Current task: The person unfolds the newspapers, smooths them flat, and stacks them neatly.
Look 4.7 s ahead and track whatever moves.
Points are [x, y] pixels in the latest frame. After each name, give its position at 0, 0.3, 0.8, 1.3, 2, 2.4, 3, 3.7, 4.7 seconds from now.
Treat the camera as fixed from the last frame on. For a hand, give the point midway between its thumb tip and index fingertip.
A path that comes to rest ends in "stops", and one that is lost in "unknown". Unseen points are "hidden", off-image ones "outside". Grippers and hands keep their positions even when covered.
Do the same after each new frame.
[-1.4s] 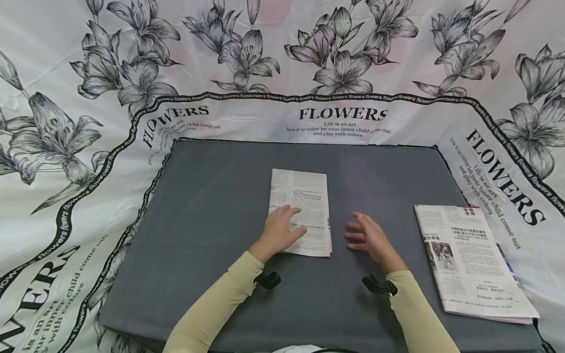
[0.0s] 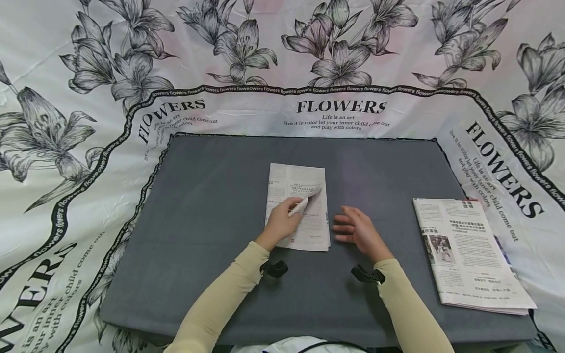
newspaper with an orange-red page: [298, 206] [296, 205] [285, 202] [272, 200] [261, 202] [260, 201] [259, 201] [259, 200] [273, 224]
left hand: [305, 205] [278, 195] [244, 202] [229, 206] [199, 208] [185, 214] [186, 213] [258, 221] [254, 236]
right hand: [347, 207] [344, 206] [340, 206] [324, 210] [327, 208] [327, 209] [334, 206] [327, 205] [339, 190]

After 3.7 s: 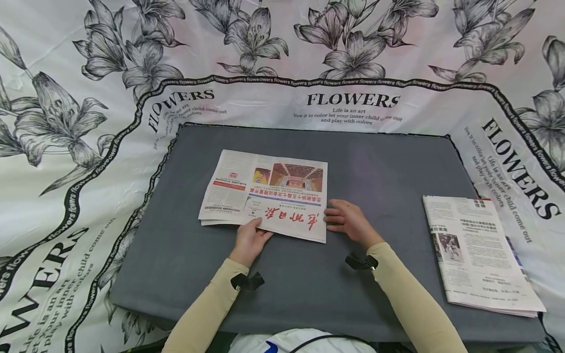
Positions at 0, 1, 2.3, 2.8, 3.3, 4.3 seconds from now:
newspaper with an orange-red page: [267, 193] [280, 217] [298, 201] [312, 188] stops
left hand: [265, 214] [261, 229] [265, 195] [266, 204] [266, 209] [268, 210]
right hand: [335, 200] [348, 186] [351, 221] [357, 220] [358, 214] [269, 222]

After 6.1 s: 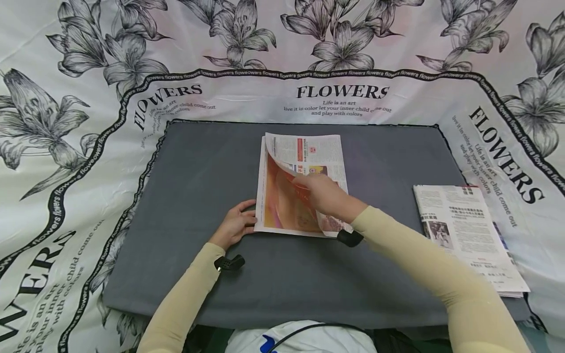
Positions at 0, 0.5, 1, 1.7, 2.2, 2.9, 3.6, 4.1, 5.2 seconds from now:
newspaper with an orange-red page: [303, 183] [311, 183] [321, 184] [311, 185] [303, 185] stops
left hand: [261, 209] [261, 210] [247, 207] [220, 208] [211, 210] [209, 211] [200, 200] [272, 193] [284, 194]
right hand: [307, 187] [354, 170] [398, 175] [401, 206] [392, 220] [389, 229] [404, 215] [335, 199] [331, 197]

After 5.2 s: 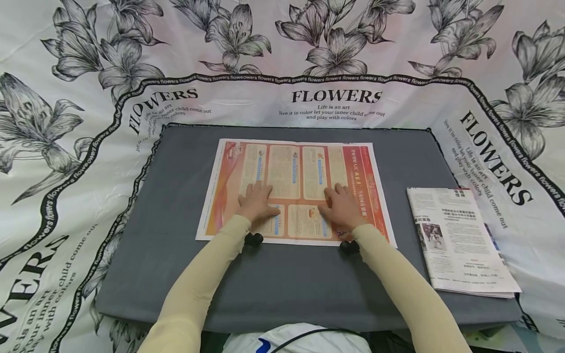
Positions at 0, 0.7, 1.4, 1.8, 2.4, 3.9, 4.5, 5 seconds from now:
newspaper with an orange-red page: [296, 190] [296, 191] [296, 190] [296, 190] [298, 195] [300, 203] [300, 205] [298, 209]
left hand: [280, 197] [245, 194] [268, 219] [284, 233] [276, 222] [301, 223] [289, 220] [286, 206]
right hand: [326, 200] [366, 198] [366, 199] [365, 200] [368, 214] [302, 197] [310, 202] [310, 207]

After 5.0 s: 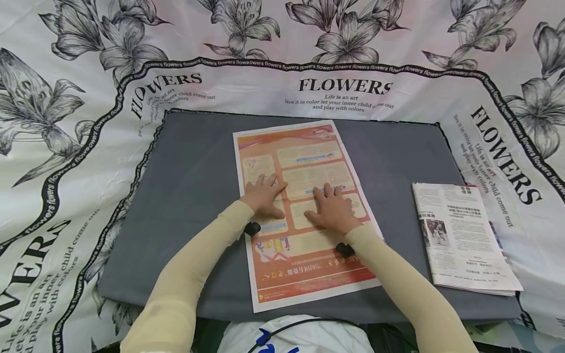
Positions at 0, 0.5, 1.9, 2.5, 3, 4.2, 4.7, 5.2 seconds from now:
left hand: [291, 198] [288, 189] [288, 182] [259, 191] [228, 195] [235, 208] [240, 211] [243, 225]
right hand: [314, 200] [312, 199] [312, 193] [311, 193] [277, 206] [239, 230] stops

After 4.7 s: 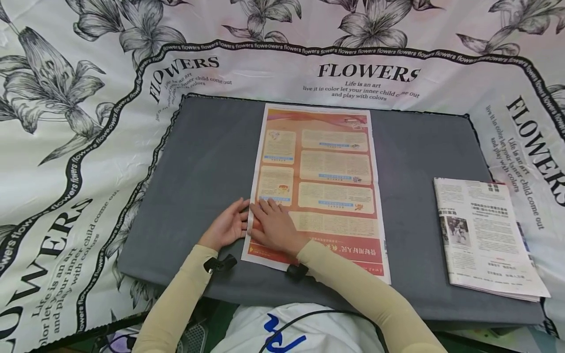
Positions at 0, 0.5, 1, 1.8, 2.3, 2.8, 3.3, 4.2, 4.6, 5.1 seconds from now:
left hand: [254, 199] [257, 214] [256, 214] [256, 216] [253, 205] [351, 222] [395, 261] [392, 248] [384, 234] [374, 215]
right hand: [254, 216] [256, 215] [253, 217] [267, 217] [352, 211] [391, 222] [420, 230] [401, 228] [390, 226] [388, 228]

